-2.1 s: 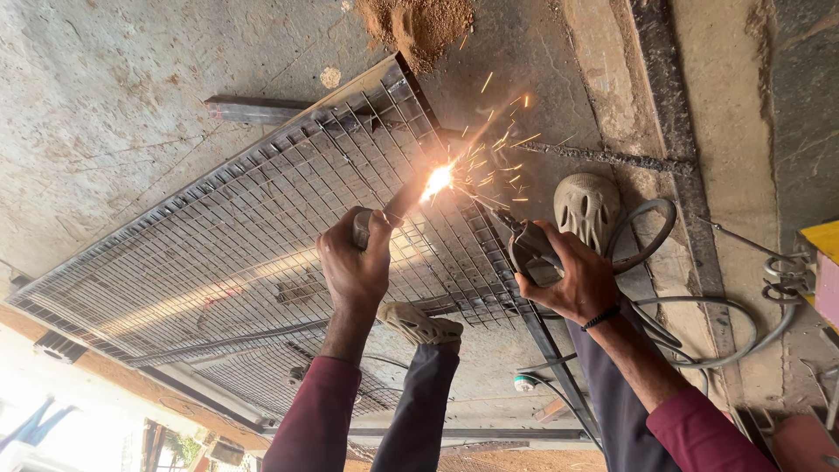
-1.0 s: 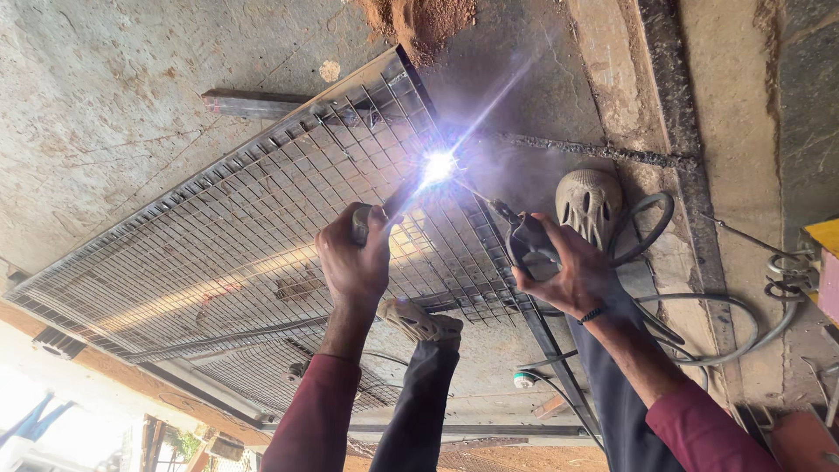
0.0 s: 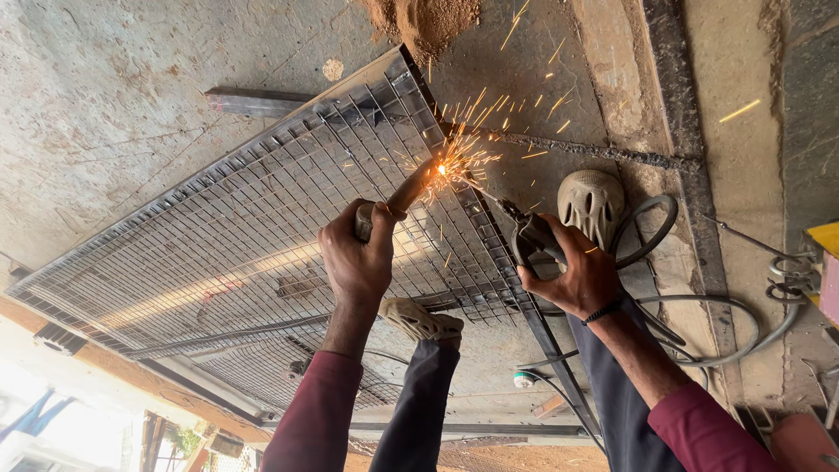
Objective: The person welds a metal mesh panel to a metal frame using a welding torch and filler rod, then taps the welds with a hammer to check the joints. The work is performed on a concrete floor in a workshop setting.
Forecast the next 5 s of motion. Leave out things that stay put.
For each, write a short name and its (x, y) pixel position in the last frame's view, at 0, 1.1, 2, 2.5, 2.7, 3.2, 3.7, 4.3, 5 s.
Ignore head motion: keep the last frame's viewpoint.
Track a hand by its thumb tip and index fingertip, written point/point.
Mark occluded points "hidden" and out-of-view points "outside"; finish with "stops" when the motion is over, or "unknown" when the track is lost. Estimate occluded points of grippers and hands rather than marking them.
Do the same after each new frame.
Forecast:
wooden-handled hammer: (392, 206) (392, 200) (387, 187) (384, 192) (389, 216) (393, 217) (385, 212) (345, 197) (386, 179)
welding electrode holder with rod: (532, 237) (547, 227) (567, 207) (561, 281) (563, 269) (550, 266) (547, 256) (541, 249) (541, 240)
left hand: (382, 207)/(394, 216) (378, 204)/(392, 212) (383, 185)/(389, 203) (387, 186)/(388, 205) (399, 221)/(393, 227) (403, 231)/(402, 234) (392, 217)/(392, 224) (343, 211)/(358, 209) (407, 194)/(408, 198)
right hand: (518, 266)/(540, 216) (529, 257)/(558, 203) (544, 251)/(590, 192) (526, 310)/(583, 254) (528, 294)/(579, 249) (517, 293)/(574, 242) (511, 281)/(566, 233) (506, 282)/(561, 227) (507, 276)/(561, 219)

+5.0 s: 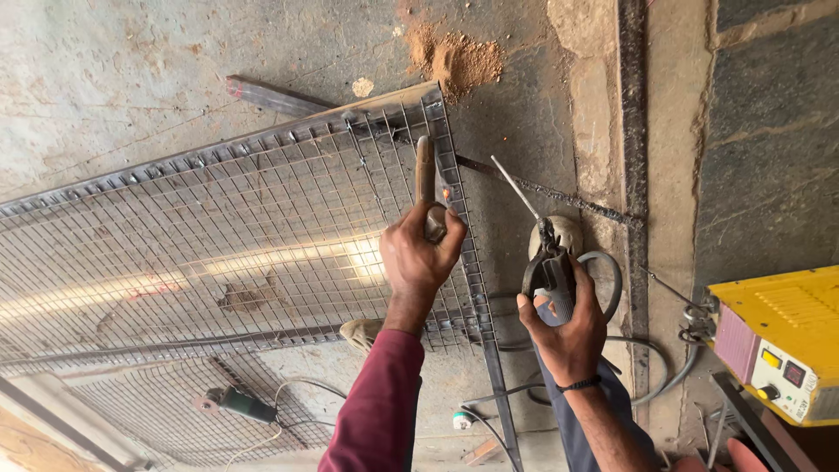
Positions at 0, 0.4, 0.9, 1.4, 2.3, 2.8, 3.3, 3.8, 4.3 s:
wooden-handled hammer: (426, 191) (403, 191) (402, 188) (407, 194) (409, 183) (410, 180) (411, 177) (416, 176) (419, 173)
welding electrode holder with rod: (551, 274) (549, 276) (545, 272) (523, 257) (514, 252) (513, 244) (524, 250) (519, 247) (517, 233)
left hand: (445, 208)/(438, 214) (406, 195)/(409, 205) (404, 189)/(405, 200) (406, 200)/(410, 213) (397, 174)/(397, 196) (404, 177)/(400, 202) (408, 170)/(397, 203) (415, 168)/(405, 198) (420, 170)/(408, 197)
right hand: (518, 301)/(568, 261) (519, 302)/(567, 259) (516, 296)/(557, 253) (502, 285)/(526, 238) (493, 272)/(525, 227) (496, 268)/(526, 224) (504, 273)/(529, 230) (502, 271)/(526, 227) (501, 255)/(524, 217)

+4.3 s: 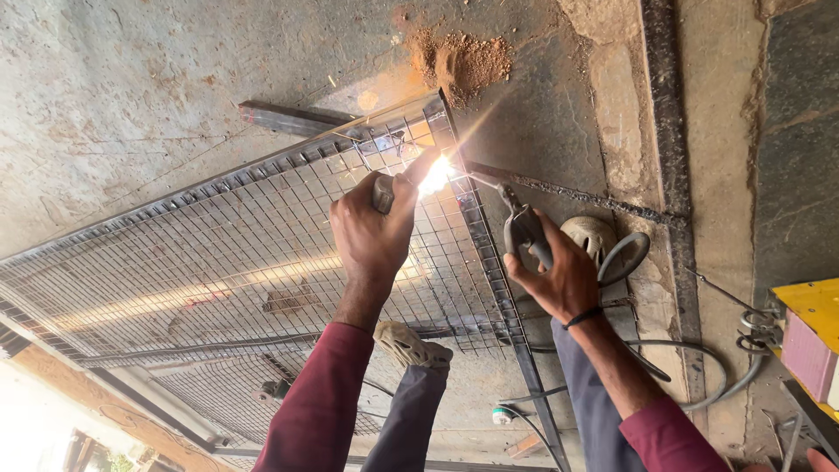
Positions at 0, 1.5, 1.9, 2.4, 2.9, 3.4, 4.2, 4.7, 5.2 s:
wooden-handled hammer: (404, 181) (399, 183) (407, 177) (406, 176) (405, 176) (401, 177) (414, 165) stops
left hand: (403, 179)/(396, 206) (412, 175)/(394, 208) (405, 179)/(401, 199) (406, 173)/(397, 200) (402, 175)/(398, 204) (407, 176)/(399, 197) (413, 163)/(407, 185) (409, 170)/(406, 195) (420, 169)/(404, 197)

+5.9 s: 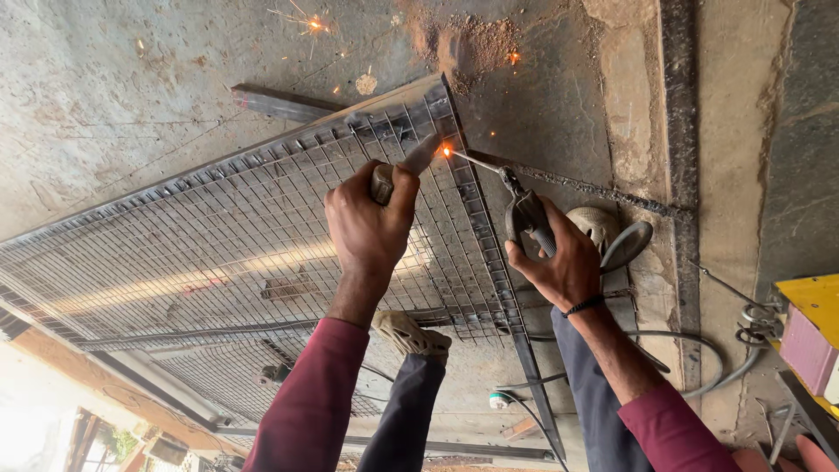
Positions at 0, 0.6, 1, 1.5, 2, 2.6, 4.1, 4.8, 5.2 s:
wooden-handled hammer: (405, 167) (403, 165) (402, 165) (399, 162) (399, 160) (400, 159) (410, 158) (411, 151) (413, 152)
welding electrode holder with rod: (527, 218) (536, 212) (525, 214) (528, 210) (522, 213) (522, 213) (531, 213) (528, 206) (557, 215)
left hand: (402, 167)/(399, 196) (403, 166)/(400, 190) (403, 165)/(399, 190) (397, 164)/(394, 185) (402, 159)/(393, 185) (398, 158)/(397, 184) (411, 156)/(403, 181) stops

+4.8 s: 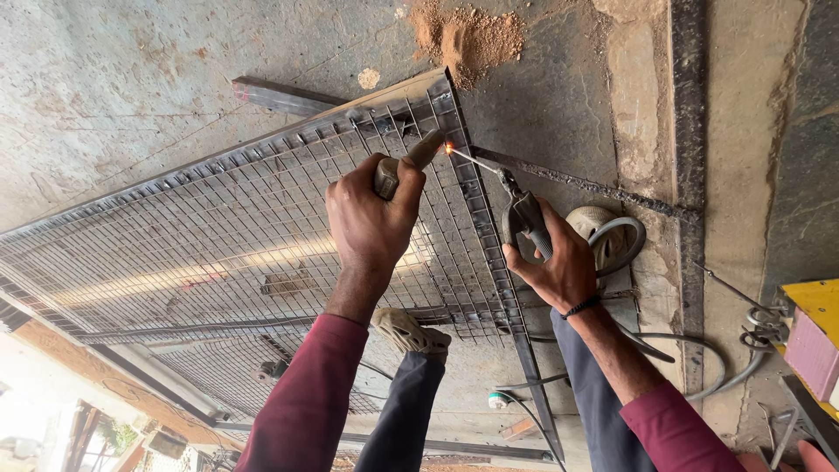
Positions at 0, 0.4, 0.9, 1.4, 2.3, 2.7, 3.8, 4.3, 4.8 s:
wooden-handled hammer: (409, 161) (411, 162) (414, 161) (412, 160) (406, 171) (409, 161) (388, 135) (439, 141) (294, 196)
welding electrode holder with rod: (524, 218) (553, 228) (536, 220) (530, 217) (533, 225) (534, 220) (547, 249) hidden hidden
left hand: (406, 165)/(404, 184) (406, 165)/(403, 187) (412, 162)/(407, 187) (411, 163)/(409, 185) (412, 179)/(402, 184) (405, 161)/(399, 191) (400, 134)/(389, 158) (480, 181)/(455, 164) (340, 188)/(336, 188)
right hand: (502, 247)/(532, 196) (513, 244)/(538, 199) (515, 244)/(541, 197) (511, 244)/(534, 200) (517, 255)/(549, 197) (514, 248)/(549, 192) (506, 283)/(578, 216) unknown

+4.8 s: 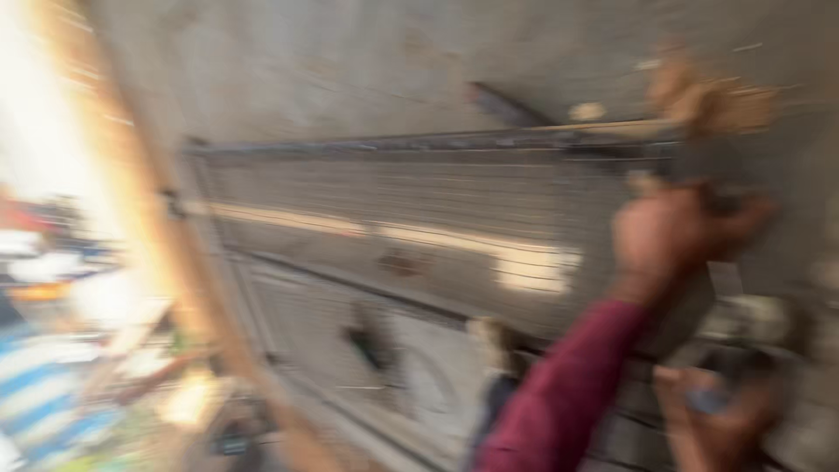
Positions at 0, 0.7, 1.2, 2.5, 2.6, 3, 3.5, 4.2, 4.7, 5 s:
wooden-handled hammer: (655, 191) (526, 184) (575, 173) (600, 180) (590, 186) (604, 169) (610, 156) (547, 161) (593, 168) (601, 166)
welding electrode holder with rod: hidden (679, 349) (710, 362) (744, 343) (789, 333) hidden hidden (708, 297) (699, 248) (698, 250)
left hand: (729, 202)/(698, 204) (516, 187)/(531, 195) (576, 170)/(575, 190) (613, 177)/(601, 191) (626, 177)/(610, 187) (628, 171)/(614, 152) (656, 189)/(628, 177) (557, 160)/(550, 168) (600, 185)/(585, 194) (603, 182)/(588, 192)

